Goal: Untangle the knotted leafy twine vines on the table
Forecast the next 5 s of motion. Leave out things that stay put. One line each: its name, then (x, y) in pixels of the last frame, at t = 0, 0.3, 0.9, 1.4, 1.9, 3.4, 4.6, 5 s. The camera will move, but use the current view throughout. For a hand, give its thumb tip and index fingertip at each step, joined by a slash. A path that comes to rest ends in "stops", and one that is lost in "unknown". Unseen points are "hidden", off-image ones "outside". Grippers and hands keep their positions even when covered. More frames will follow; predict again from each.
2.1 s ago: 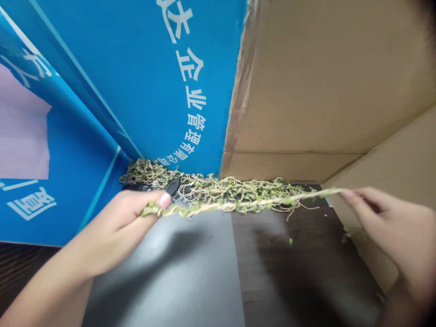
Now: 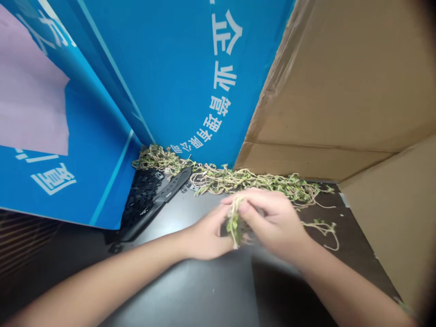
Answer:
leafy twine vine: (236, 218) (312, 206) (275, 236) (298, 238) (286, 236) (281, 229) (278, 221) (273, 219)
left hand: (245, 232)/(249, 216) (234, 213)/(226, 229) (217, 232)/(208, 238) (211, 227)/(212, 226) (212, 228)/(213, 228) (214, 223)/(214, 228) (217, 228)/(216, 225) (218, 229)/(213, 232)

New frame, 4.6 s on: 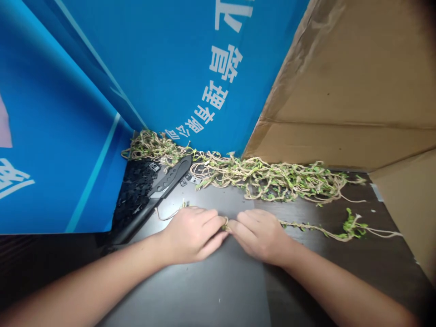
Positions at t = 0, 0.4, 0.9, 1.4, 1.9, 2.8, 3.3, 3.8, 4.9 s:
leafy twine vine: (301, 226) (294, 222) (240, 208) (242, 211) (285, 215) (287, 220) (287, 220) (286, 220) (272, 209)
left hand: (222, 231)/(222, 227) (224, 231)/(218, 234) (216, 215)/(219, 209) (222, 218)/(219, 228) (219, 210)/(214, 226) (219, 233)/(219, 231) (222, 228)/(213, 230) (219, 224)/(219, 226) (213, 209)/(213, 216)
right hand: (232, 229)/(233, 230) (230, 227)/(230, 225) (254, 210)/(252, 206) (249, 220)/(246, 205) (232, 206)/(225, 205) (227, 230)/(225, 229) (227, 224)/(227, 225) (227, 222)/(228, 223) (286, 228)/(297, 237)

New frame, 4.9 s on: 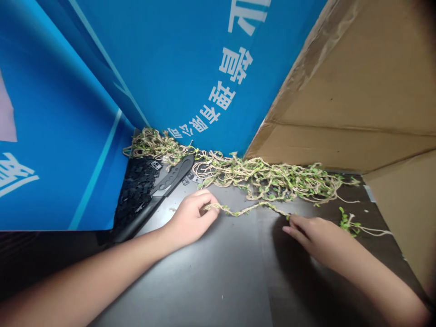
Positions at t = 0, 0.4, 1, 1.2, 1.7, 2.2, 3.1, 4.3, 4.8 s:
leafy twine vine: (272, 208) (287, 218) (290, 220) (293, 221) (292, 221) (294, 222) (292, 217) (290, 212) (289, 212)
left hand: (216, 207)/(215, 215) (219, 212)/(219, 218) (214, 212)/(218, 216) (214, 213)/(217, 216) (213, 216)/(219, 213) (218, 215)/(218, 217) (219, 213)/(220, 213) (224, 213)/(222, 214) (217, 214)/(216, 216)

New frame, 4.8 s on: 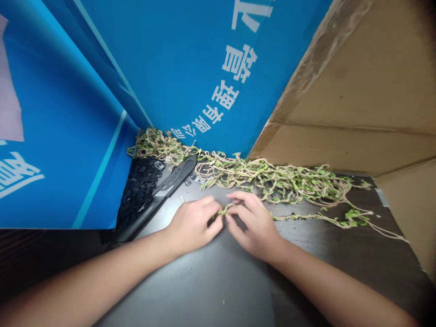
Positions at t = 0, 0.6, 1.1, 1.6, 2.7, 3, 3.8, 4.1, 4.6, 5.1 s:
leafy twine vine: (294, 216) (294, 217) (291, 215) (292, 216) (291, 215) (288, 214) (280, 213) (268, 211) (260, 206) (241, 224)
right hand: (231, 217)/(229, 215) (231, 217)/(230, 218) (231, 218)/(229, 216) (232, 219)/(231, 215) (232, 218)/(228, 216) (232, 223)/(232, 222) (234, 231)/(233, 233) (237, 234)/(237, 233) (235, 224)/(232, 219) (243, 245)/(245, 249)

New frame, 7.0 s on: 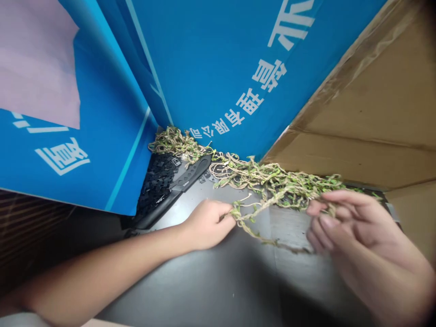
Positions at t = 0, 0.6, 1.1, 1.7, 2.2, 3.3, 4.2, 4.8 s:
leafy twine vine: (266, 207) (254, 216) (252, 215) (255, 214) (251, 207) (251, 212) (251, 211) (259, 222)
left hand: (230, 218)/(220, 225) (239, 229)/(225, 239) (233, 226)/(224, 236) (235, 230)/(226, 239) (238, 230)/(230, 238) (240, 240)/(232, 241) (241, 230)/(231, 235) (251, 230)/(244, 238)
right hand: (322, 221)/(316, 199) (248, 238)/(247, 229) (252, 234)/(243, 232) (250, 235)/(251, 237) (252, 235)/(239, 231) (255, 245)/(246, 250) (253, 234)/(248, 232) (256, 240)/(261, 202)

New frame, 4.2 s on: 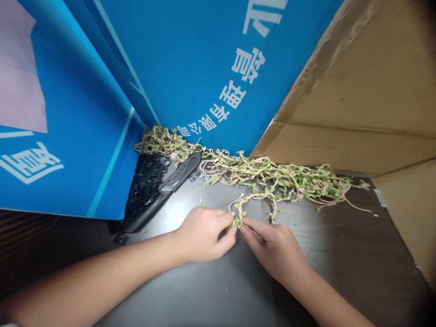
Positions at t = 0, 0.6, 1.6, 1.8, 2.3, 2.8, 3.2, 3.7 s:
leafy twine vine: (242, 207) (249, 218) (254, 232) (249, 223) (240, 230) (240, 225) (243, 228) (247, 227)
left hand: (232, 227)/(222, 233) (241, 227)/(235, 235) (241, 228)/(241, 226) (230, 220)/(239, 217) (229, 228)/(235, 228) (232, 227)/(229, 218) (236, 224)/(240, 228) (237, 228)/(245, 216)
right hand: (245, 230)/(240, 228) (246, 236)/(250, 198) (264, 236)/(265, 239) (286, 236)/(293, 258) (247, 232)/(234, 210) (246, 225)/(252, 227) (253, 231)/(254, 233) (257, 225)/(257, 231)

